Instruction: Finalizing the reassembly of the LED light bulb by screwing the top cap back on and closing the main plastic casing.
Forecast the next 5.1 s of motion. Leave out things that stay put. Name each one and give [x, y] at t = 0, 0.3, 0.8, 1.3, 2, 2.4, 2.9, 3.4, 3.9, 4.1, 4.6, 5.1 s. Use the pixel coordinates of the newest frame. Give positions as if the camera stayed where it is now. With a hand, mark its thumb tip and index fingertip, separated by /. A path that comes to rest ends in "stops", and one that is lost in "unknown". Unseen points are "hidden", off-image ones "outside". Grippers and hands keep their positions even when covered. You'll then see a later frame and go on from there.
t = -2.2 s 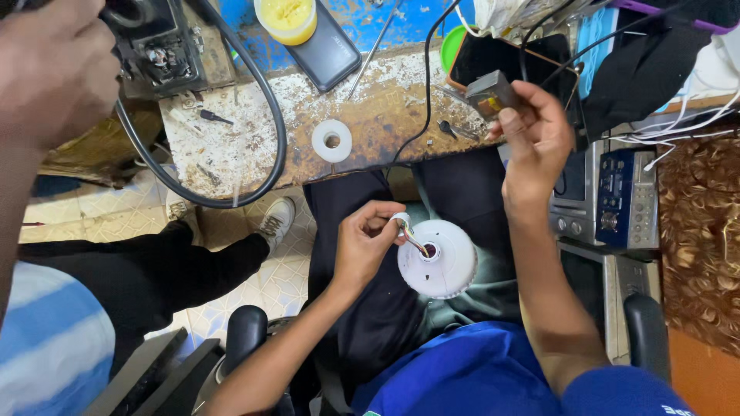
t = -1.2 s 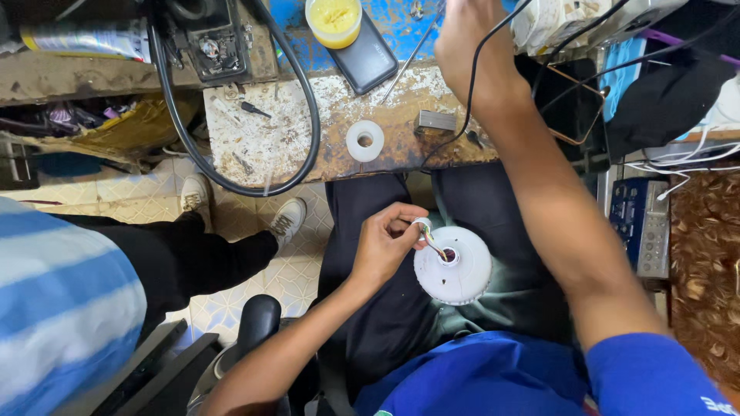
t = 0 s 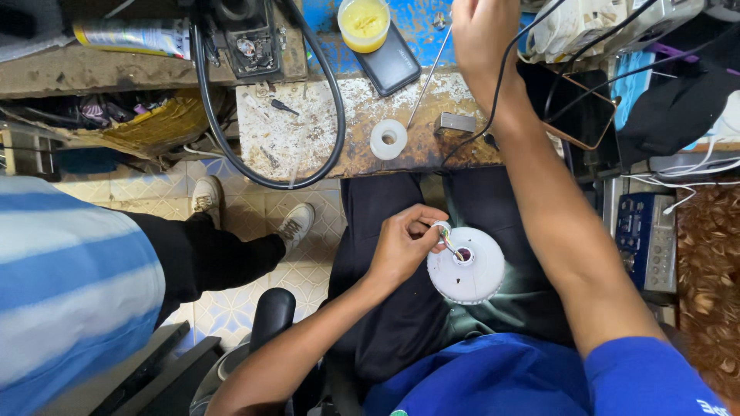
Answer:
purple-handled screwdriver: [452, 52] [461, 50] [605, 76] [644, 295] [527, 319] [512, 318] [496, 315] [474, 326] [470, 281] [466, 279] [476, 285] [475, 289]
white bulb cap with hook and red button: [441, 230] [442, 230] [441, 233] [441, 230] [445, 235] [444, 235] [444, 232] [442, 230] [430, 225] stops
left hand: [438, 229]/[446, 222] [437, 231]/[446, 223] [438, 231]/[446, 224] [438, 229]/[445, 224] [440, 234]/[449, 228] [440, 236]/[450, 228] [442, 235]/[449, 220] [436, 231]/[447, 224] [427, 223]/[430, 218] stops

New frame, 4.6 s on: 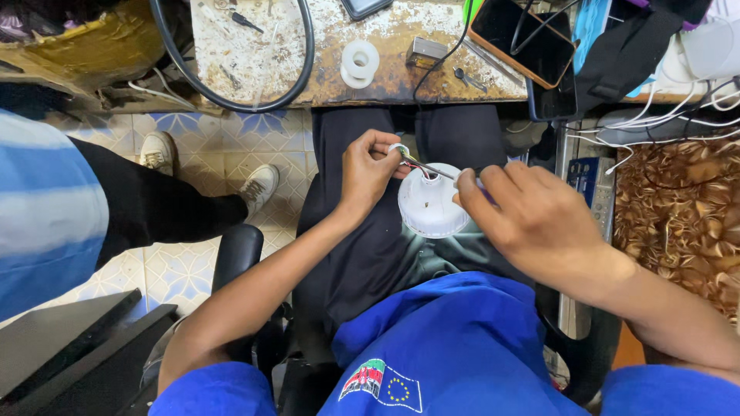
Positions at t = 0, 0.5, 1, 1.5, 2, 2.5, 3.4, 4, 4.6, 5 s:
purple-handled screwdriver: [453, 178] [452, 181] [451, 182] [458, 181] [461, 185] [462, 183] [497, 198] [563, 196] [573, 186] [579, 177]
white bulb cap with hook and red button: [399, 153] [400, 157] [401, 155] [401, 156] [401, 157] [399, 157] [408, 156] [416, 164] stops
left hand: [395, 151]/[399, 145] [400, 156]/[403, 150] [399, 155]/[403, 148] [398, 156]/[403, 149] [398, 159]/[405, 149] [398, 158]/[403, 149] [409, 156]/[414, 149] [420, 158]/[420, 152] stops
right hand: [469, 193]/[463, 179] [484, 200]/[448, 183] [473, 199]/[444, 188] [466, 197]/[471, 176] [472, 208]/[457, 185] [481, 194]/[462, 183] [508, 216]/[526, 205] [588, 203]/[601, 196] [594, 200]/[608, 187] [611, 190]/[618, 181]

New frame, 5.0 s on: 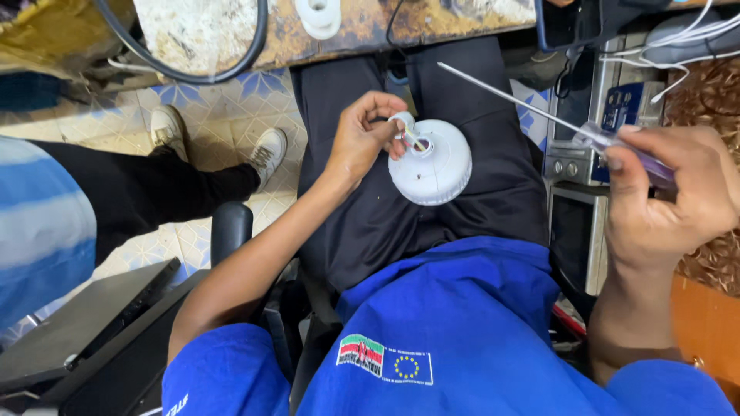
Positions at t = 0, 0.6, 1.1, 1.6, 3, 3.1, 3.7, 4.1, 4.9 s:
purple-handled screwdriver: [578, 131] [550, 36] [570, 111] [523, 154] [495, 164] [494, 163] [469, 158] [471, 166] [453, 185]
white bulb cap with hook and red button: [401, 122] [404, 125] [408, 114] [411, 117] [412, 117] [412, 117] [403, 114] [394, 112] [385, 137]
left hand: [404, 119]/[403, 108] [403, 122]/[406, 109] [394, 127]/[410, 99] [403, 127]/[413, 99] [406, 131]/[413, 101] [406, 131]/[413, 102] [400, 129]/[402, 99] [391, 113]/[395, 97] [375, 109]/[392, 127]
right hand: [614, 147]/[629, 130] [593, 43]/[582, 37] [645, 123]/[643, 140] [573, 143]/[575, 165] [515, 181]/[534, 170] [515, 180]/[535, 169] [474, 183]/[486, 161] [485, 189]/[491, 173] [468, 209]/[472, 194]

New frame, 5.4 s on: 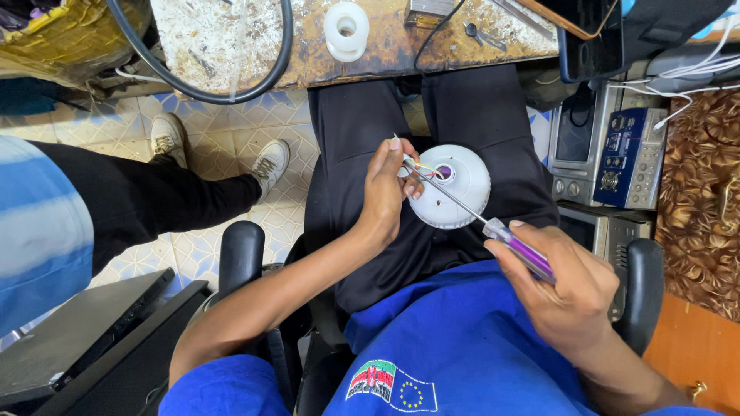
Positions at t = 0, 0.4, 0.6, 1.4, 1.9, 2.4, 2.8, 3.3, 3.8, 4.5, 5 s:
purple-handled screwdriver: [488, 225] [546, 194] [624, 130] outside outside outside outside stops
white bulb cap with hook and red button: [405, 165] [403, 158] [405, 154] [407, 155] [407, 155] [407, 155] [407, 155] [429, 147] [448, 160] [457, 156] [467, 156]
left hand: [396, 138]/[411, 158] [394, 128]/[417, 146] [392, 131]/[408, 138] [373, 107]/[385, 116] [378, 112]/[381, 108] [366, 119]/[370, 123] [378, 105]/[385, 137] [426, 145]/[434, 139] [451, 175]/[450, 146] [456, 177]/[440, 147] [457, 182]/[447, 156]
right hand: [490, 245]/[515, 230] [568, 205]/[583, 188] [668, 133]/[669, 127] [539, 30]/[533, 5] [490, 28]/outside [492, 35]/[471, 8] [520, 105]/[506, 79] [458, 197]/[468, 165] [448, 192]/[461, 149] [460, 169]/[474, 124] [458, 171]/[469, 121]

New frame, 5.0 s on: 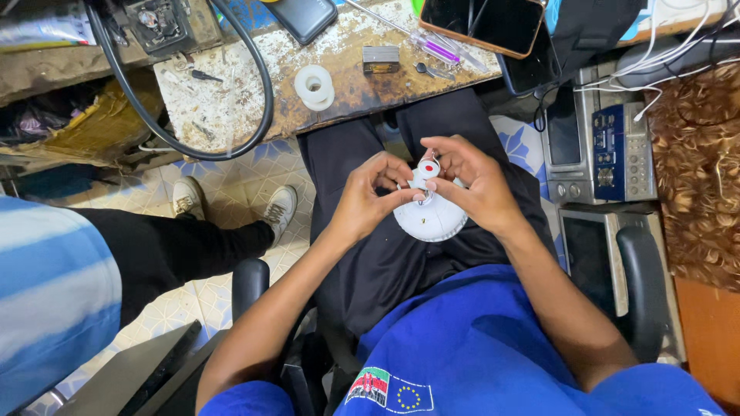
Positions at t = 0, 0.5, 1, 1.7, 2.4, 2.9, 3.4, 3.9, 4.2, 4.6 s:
white bulb cap with hook and red button: [428, 171] [430, 173] [436, 171] [429, 177] [422, 188] [420, 196] [428, 198] [423, 196] stops
left hand: [424, 195]/[413, 174] [421, 203]/[414, 182] [421, 200]/[423, 193] [422, 199]/[423, 178] [398, 187]/[406, 191] [414, 207]/[421, 188] [420, 204]/[428, 191] [420, 201]/[425, 185] stops
right hand: [422, 185]/[424, 141] [427, 185]/[428, 144] [433, 183]/[432, 144] [429, 190]/[425, 147] [431, 197]/[410, 165] [428, 195]/[414, 188] [435, 199]/[417, 193] [428, 203]/[414, 187] [426, 197]/[408, 185] [425, 193]/[405, 184]

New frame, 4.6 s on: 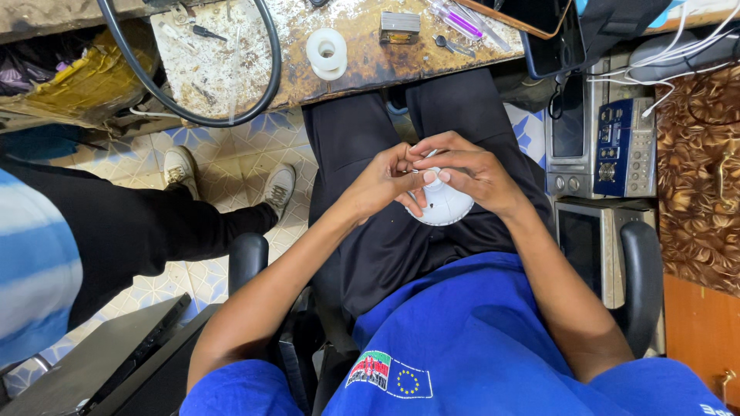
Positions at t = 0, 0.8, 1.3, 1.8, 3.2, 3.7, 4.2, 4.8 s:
white LED bulb body: [441, 200] [438, 200] [442, 194] [448, 194] [463, 173] [461, 170] [449, 176] [449, 190]
white bulb cap with hook and red button: [434, 176] [432, 177] [435, 179] [427, 176] [433, 111] [437, 110] [443, 120] hidden
left hand: [433, 179]/[431, 169] [433, 182]/[428, 168] [443, 195]/[439, 165] [441, 195]/[439, 166] [440, 234]/[419, 118] [449, 225]/[428, 112] [445, 228]/[443, 123] [444, 228]/[461, 192]
right hand: [439, 175]/[418, 165] [434, 178]/[416, 165] [446, 162]/[436, 143] [479, 143]/[454, 134] [425, 212]/[489, 144] [434, 207]/[487, 146] [499, 142]/[482, 129] [447, 111]/[444, 96]

